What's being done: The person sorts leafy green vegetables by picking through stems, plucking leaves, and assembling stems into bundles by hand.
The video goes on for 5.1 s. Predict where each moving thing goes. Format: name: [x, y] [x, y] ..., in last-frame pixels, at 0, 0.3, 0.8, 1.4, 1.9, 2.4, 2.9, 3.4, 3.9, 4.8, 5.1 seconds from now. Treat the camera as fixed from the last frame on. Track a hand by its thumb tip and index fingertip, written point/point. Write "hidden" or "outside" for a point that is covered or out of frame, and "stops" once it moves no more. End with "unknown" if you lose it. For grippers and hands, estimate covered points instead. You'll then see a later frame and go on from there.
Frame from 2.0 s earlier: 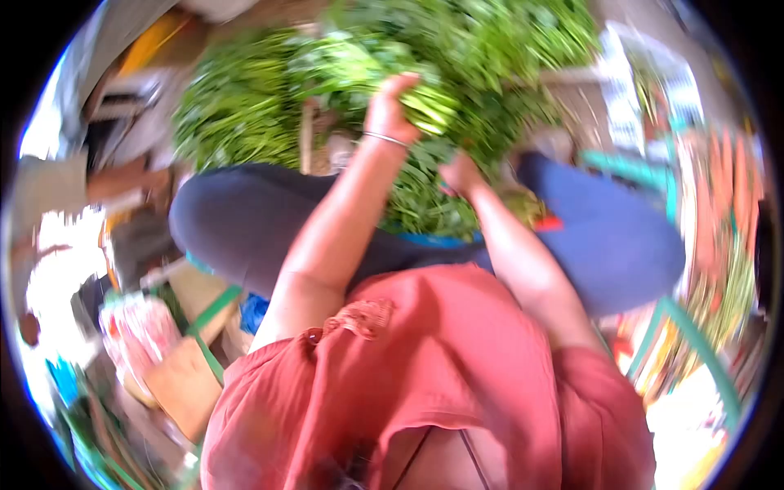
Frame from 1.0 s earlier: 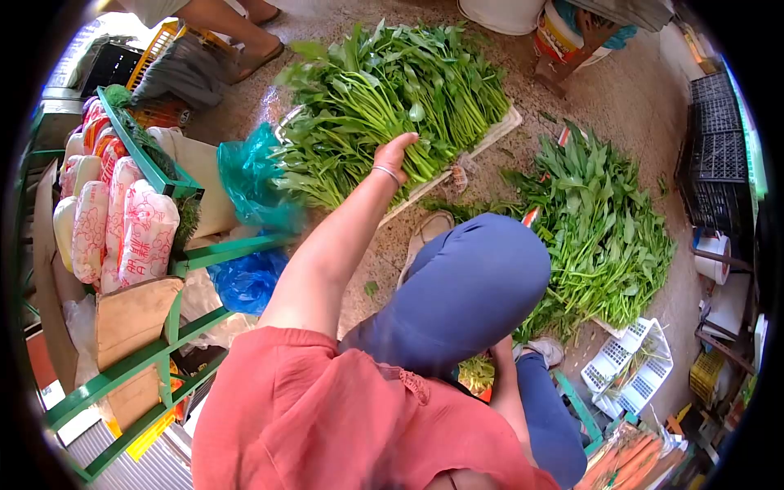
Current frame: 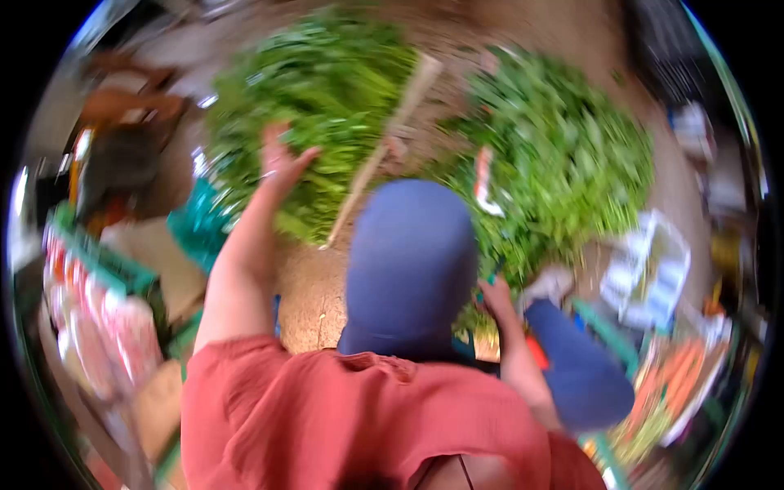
small knife with teal handle: [490, 282] [474, 255] [476, 267] stops
bunch of leafy green stems: hidden hidden hidden [550, 183] [532, 180] [540, 177] [540, 181] [554, 172] [550, 133] [544, 172] [543, 175]
left hand: [315, 151]/[280, 122] [273, 148]/[248, 118] [575, 176]/[549, 116] [543, 179]/[533, 187] [521, 184]/[511, 175] [536, 191]/[529, 184] [521, 186]/[521, 186] [547, 188]/[544, 192] [547, 157]/[547, 160] [546, 202]/[547, 200] [543, 199]/[543, 199]
right hand: [480, 278]/[479, 283] [466, 270]/[473, 283] [554, 183]/[554, 198] [534, 198]/[539, 201] [531, 208]/[527, 205] [566, 178]/[566, 176] [547, 211]/[540, 215] [582, 211]/[582, 209] [564, 200]/[578, 201] [558, 203]/[556, 198] [564, 182]/[557, 184]

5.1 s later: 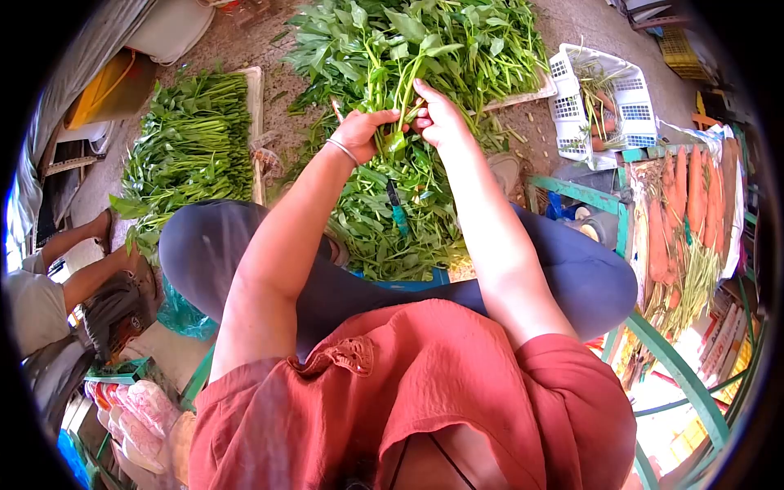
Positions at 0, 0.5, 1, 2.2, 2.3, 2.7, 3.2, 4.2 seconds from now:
bunch of leafy green stems: [387, 88] [396, 97] [395, 87] [347, 49] [360, 60] [382, 74] [327, 54] [328, 71]
left hand: [397, 110]/[403, 110] [387, 90]/[408, 99] [405, 93]/[406, 104] [369, 70]/[372, 78] [382, 80]/[385, 88] [403, 113]/[396, 103] [360, 81]/[356, 61] [361, 96]/[359, 94]
right hand: [418, 79]/[415, 86] [434, 108]/[431, 109] [406, 140]/[406, 126] [462, 70]/[473, 70] [441, 73]/[445, 73] [420, 92]/[415, 96] [463, 70]/[469, 74] [389, 153]/[392, 151]

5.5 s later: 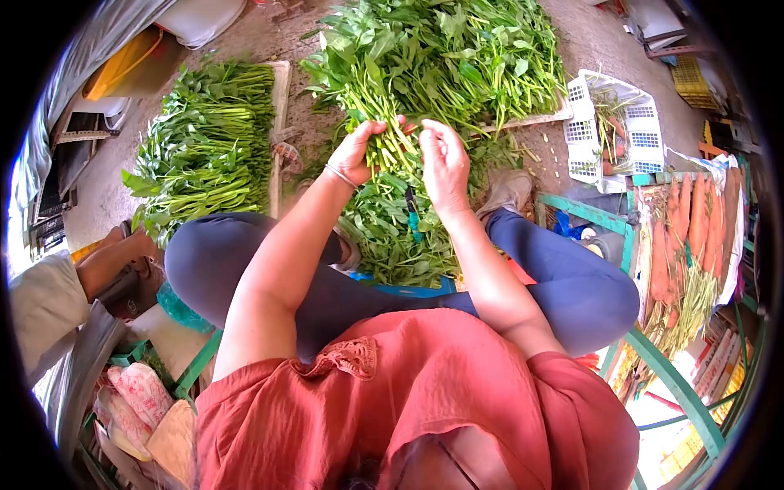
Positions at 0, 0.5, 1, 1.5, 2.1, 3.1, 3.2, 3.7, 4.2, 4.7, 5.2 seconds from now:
bunch of leafy green stems: [371, 98] [382, 101] [369, 95] [369, 94] [379, 81] [335, 104] [338, 105] [378, 102] [378, 97] [373, 94] [366, 90]
left hand: [383, 124]/[403, 121] [403, 137]/[407, 124] [389, 125]/[394, 123] [390, 130]/[393, 121] [402, 138]/[396, 115] [361, 113]/[367, 115] [367, 118]/[375, 119] [389, 123]/[407, 122] [390, 120]/[406, 113] [382, 113]/[396, 109] [386, 115]/[389, 108]
right hand: [425, 134]/[426, 125] [408, 101]/[418, 97] [425, 153]/[446, 166] [404, 134]/[410, 135] [388, 131]/[389, 111] [463, 119]/[462, 125] [462, 125]/[462, 129] [403, 137]/[400, 145] [392, 99]/[397, 94] [412, 110]/[418, 102] [393, 120]/[396, 107]

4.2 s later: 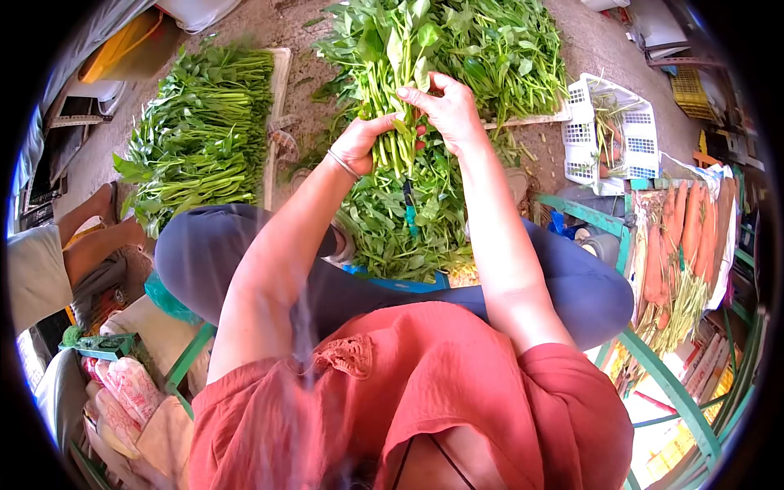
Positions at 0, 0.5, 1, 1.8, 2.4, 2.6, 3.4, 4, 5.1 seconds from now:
bunch of leafy green stems: [387, 88] [381, 84] [374, 80] [380, 83] [339, 75] [353, 80] [369, 86] [385, 88] [345, 115]
left hand: [398, 112]/[413, 106] [389, 105]/[403, 101] [393, 106]/[396, 100] [392, 103]/[396, 109] [352, 75]/[362, 75] [370, 84]/[385, 83] [393, 105]/[396, 102] [398, 141]/[392, 117] [390, 132]/[393, 134]
right hand: [403, 90]/[406, 86] [421, 103]/[426, 96] [400, 112]/[405, 100] [407, 120]/[405, 110] [431, 203]/[435, 179] [423, 132]/[435, 116] [411, 180]/[412, 189] [386, 136]/[388, 130] [458, 105]/[472, 94]

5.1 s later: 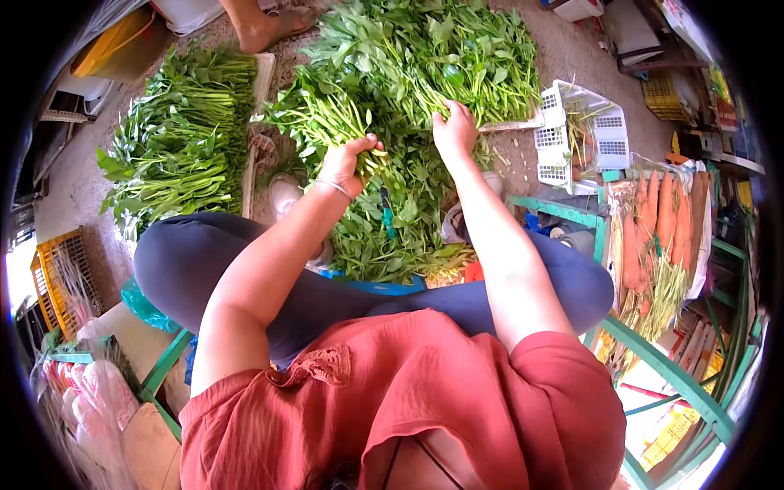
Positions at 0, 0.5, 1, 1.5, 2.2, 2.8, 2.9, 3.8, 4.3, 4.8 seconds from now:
bunch of leafy green stems: [328, 119] [328, 114] [332, 115] [326, 114] [320, 117] [325, 119] [326, 118] [354, 124] [340, 88] [367, 103]
handful of leafy green stems: hidden [427, 74] [462, 61] [432, 97] [432, 97] [432, 97] [432, 97] hidden hidden hidden
left hand: [371, 136]/[373, 139] [368, 131]/[371, 134] [368, 130]/[370, 134] [363, 130]/[368, 133] [356, 140]/[360, 142] [359, 140]/[363, 142] [359, 140]/[362, 143] [389, 126]/[396, 134] [369, 110]/[368, 110] [392, 122]/[401, 125]
right hand: [434, 113]/[448, 102] [438, 99]/[450, 98] [483, 89]/[473, 91] [454, 137]/[448, 131] [441, 149]/[443, 146] [445, 158]/[454, 154] [452, 163]/[466, 164] [411, 132]/[403, 118] [442, 124]/[452, 125] [401, 139]/[405, 139]

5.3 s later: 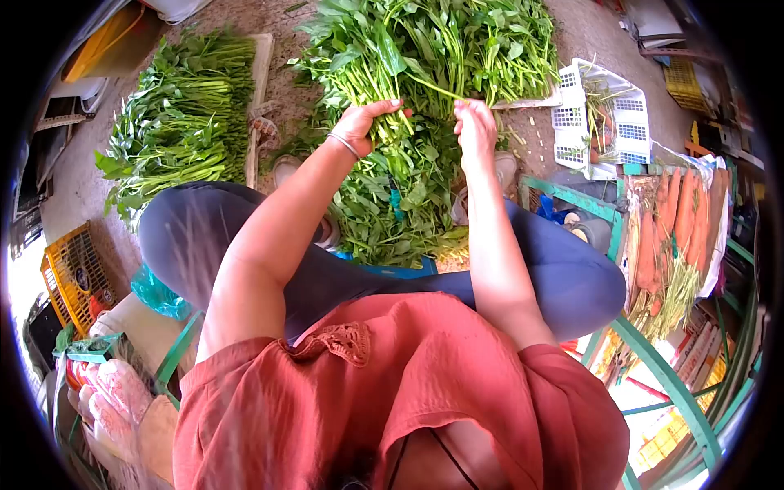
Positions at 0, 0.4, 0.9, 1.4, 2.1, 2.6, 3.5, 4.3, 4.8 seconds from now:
bunch of leafy green stems: [368, 78] [362, 80] [358, 81] [347, 80] [352, 77] [341, 76] [337, 74] [372, 66] [382, 63]
left hand: [396, 100]/[403, 102] [394, 101]/[401, 102] [388, 104]/[395, 106] [381, 102]/[384, 103] [378, 111]/[382, 111] [365, 104]/[372, 100] [367, 104]/[373, 98] [386, 88]/[395, 92] [393, 94]/[398, 88]
right hand: [461, 106]/[458, 102] [420, 92]/[429, 89] [404, 95]/[413, 96] [416, 106]/[418, 107] [390, 124]/[384, 124] [389, 139]/[396, 129] [450, 90]/[463, 95] [394, 116]/[393, 97] [400, 77]/[408, 83]

